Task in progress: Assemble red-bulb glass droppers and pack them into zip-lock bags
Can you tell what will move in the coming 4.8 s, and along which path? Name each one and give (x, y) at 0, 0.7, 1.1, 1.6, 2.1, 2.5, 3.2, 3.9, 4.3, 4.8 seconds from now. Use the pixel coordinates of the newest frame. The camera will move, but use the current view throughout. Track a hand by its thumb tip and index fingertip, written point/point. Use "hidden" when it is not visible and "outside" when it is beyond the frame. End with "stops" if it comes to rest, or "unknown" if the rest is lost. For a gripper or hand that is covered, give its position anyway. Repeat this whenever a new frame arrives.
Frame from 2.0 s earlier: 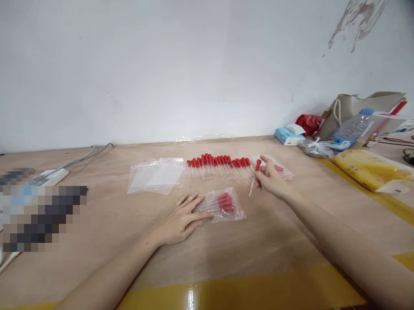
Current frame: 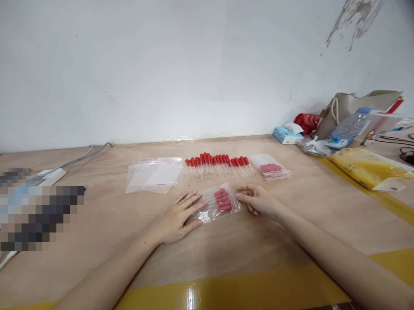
clear zip-lock bag of droppers: (216, 203) (242, 167) (269, 164) (269, 160) stops
clear zip-lock bag: hidden (158, 173) (158, 173) (171, 171) (219, 212) stops
red-bulb glass dropper: hidden hidden hidden hidden hidden (253, 164) (254, 185) (254, 189) (233, 199) (227, 204)
left hand: (200, 222)/(208, 202) (172, 189)/(170, 177) (168, 188)/(165, 180) (168, 187)/(172, 178) (201, 233)/(209, 212) (200, 225)/(209, 212) (200, 225)/(209, 212) (200, 225)/(209, 211) (200, 224)/(207, 202) (200, 224)/(207, 202)
right hand: (234, 194)/(236, 193) (261, 162)/(261, 164) (275, 159)/(277, 160) (254, 164)/(254, 162) (250, 163)/(247, 162) (256, 165)/(254, 156) (253, 180)/(262, 170) (252, 183)/(263, 176) (244, 201)/(248, 197) (238, 206)/(239, 202)

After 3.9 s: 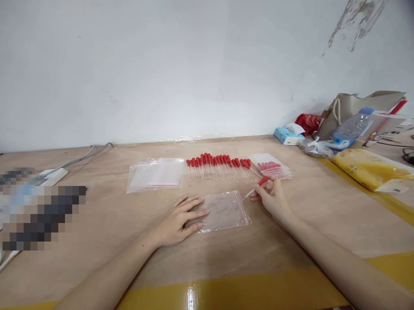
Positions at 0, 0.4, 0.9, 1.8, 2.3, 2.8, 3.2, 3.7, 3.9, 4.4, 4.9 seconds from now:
red-bulb glass dropper: (255, 189) (234, 199) (228, 205) (218, 210) stops
red-bulb glass dropper: hidden hidden hidden (254, 170) (254, 165) (253, 188) (255, 186) (227, 203) (218, 205) stops
left hand: (201, 225)/(210, 212) (201, 225)/(208, 202) (201, 225)/(208, 203) (199, 224)/(209, 209) (198, 223)/(208, 209) (198, 224)/(208, 208) (198, 224)/(207, 208) (199, 223)/(206, 199) (199, 223)/(207, 201) (199, 224)/(209, 209) (198, 224)/(209, 210)
right hand: (253, 184)/(264, 177) (245, 202)/(249, 198) (239, 207)/(240, 203) (256, 169)/(255, 170) (255, 167)/(253, 159) (254, 183)/(261, 173) (255, 182)/(264, 174) (238, 204)/(240, 201) (235, 204)/(231, 206) (251, 168)/(250, 166) (247, 162)/(248, 161)

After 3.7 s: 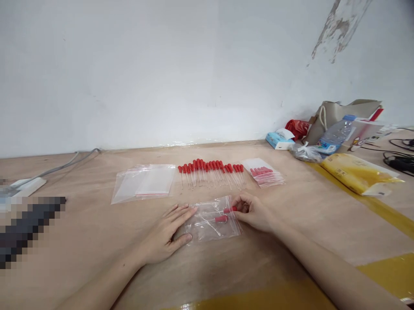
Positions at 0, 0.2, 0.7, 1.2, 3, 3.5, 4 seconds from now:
red-bulb glass dropper: (220, 213) (210, 215) (210, 215) (210, 215) hidden hidden hidden
red-bulb glass dropper: (243, 175) (243, 175) (243, 174) (242, 174) (210, 211) (206, 210) (206, 210)
left hand: (190, 236)/(197, 209) (190, 236)/(198, 211) (189, 237)/(201, 220) (189, 237)/(201, 221) unknown
right hand: (230, 213)/(233, 209) (228, 213)/(224, 215) (244, 174)/(243, 172) (240, 168)/(241, 167) (226, 203)/(223, 207) (237, 194)/(234, 195) (235, 175)/(233, 171)

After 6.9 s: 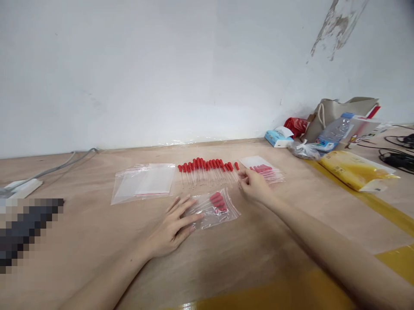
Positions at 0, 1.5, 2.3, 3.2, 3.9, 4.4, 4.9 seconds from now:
clear zip-lock bag: (212, 210) (210, 206) (208, 206) (230, 197) (254, 169) stops
red-bulb glass dropper: (239, 174) (227, 206) (211, 210) hidden hidden hidden hidden
red-bulb glass dropper: hidden hidden hidden (234, 174) (234, 174) (233, 174) (238, 166)
left hand: (191, 226)/(203, 217) (194, 217)/(202, 210) (194, 219)/(202, 207) (193, 217)/(199, 198) (172, 194)/(171, 182) (165, 192)/(166, 185) (155, 185)/(159, 181)
right hand: (240, 181)/(237, 177) (233, 203)/(237, 200) (228, 204)/(232, 206) (237, 181)/(236, 180) (257, 168)/(267, 161) (234, 172)/(235, 172) (237, 164)/(239, 155)

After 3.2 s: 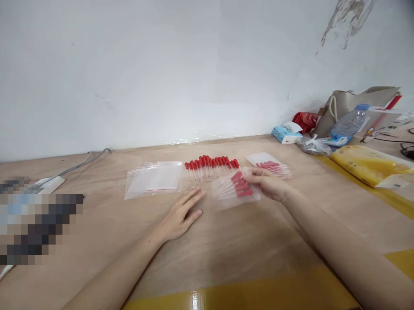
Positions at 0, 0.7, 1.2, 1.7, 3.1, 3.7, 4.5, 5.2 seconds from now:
clear zip-lock bag: (235, 189) (260, 165) (255, 163) stops
clear zip-lock bag: (157, 177) (157, 177) (157, 177) (159, 177) (189, 198) (196, 197) (206, 197) (208, 197)
red-bulb glass dropper: (239, 171) (239, 171) (239, 170) (243, 162) (227, 184) (214, 193) (207, 202) (207, 202)
left hand: (200, 211)/(206, 193) (180, 189)/(178, 179) (173, 188)/(174, 181) (163, 181)/(168, 178) (206, 206)/(208, 190) (211, 204)/(212, 190) (199, 208)/(202, 197) (198, 210)/(205, 198)
right hand: (243, 177)/(242, 176) (264, 165)/(274, 157) (240, 169)/(241, 169) (243, 161)/(245, 151) (230, 177)/(238, 175) (222, 191)/(227, 188) (225, 189)/(223, 192) (240, 166)/(241, 159)

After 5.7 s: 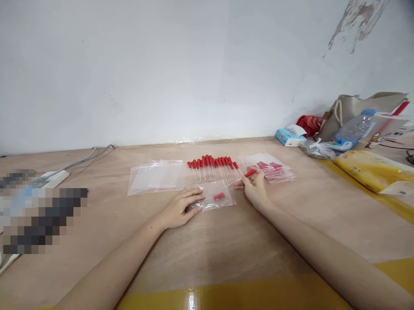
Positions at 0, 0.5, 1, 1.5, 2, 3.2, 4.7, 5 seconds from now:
red-bulb glass dropper: (242, 179) (243, 179) (238, 182) (215, 195) (212, 199) (212, 199) hidden hidden
red-bulb glass dropper: (239, 171) (239, 171) (239, 171) (239, 171) (239, 171) (222, 190) (213, 197) (213, 197)
red-bulb glass dropper: hidden hidden hidden hidden hidden (234, 170) (243, 179) (225, 188)
left hand: (200, 208)/(207, 198) (200, 208)/(207, 197) (200, 208)/(205, 192) (200, 208)/(205, 189) (200, 209)/(200, 203) (200, 208)/(205, 190) (201, 211)/(208, 198) (201, 211)/(206, 191)
right hand: (242, 175)/(252, 169) (242, 177)/(253, 172) (239, 179)/(246, 176) (226, 197)/(222, 194) (242, 169)/(240, 167) (231, 188)/(230, 186) (242, 178)/(252, 168) (233, 185)/(237, 183)

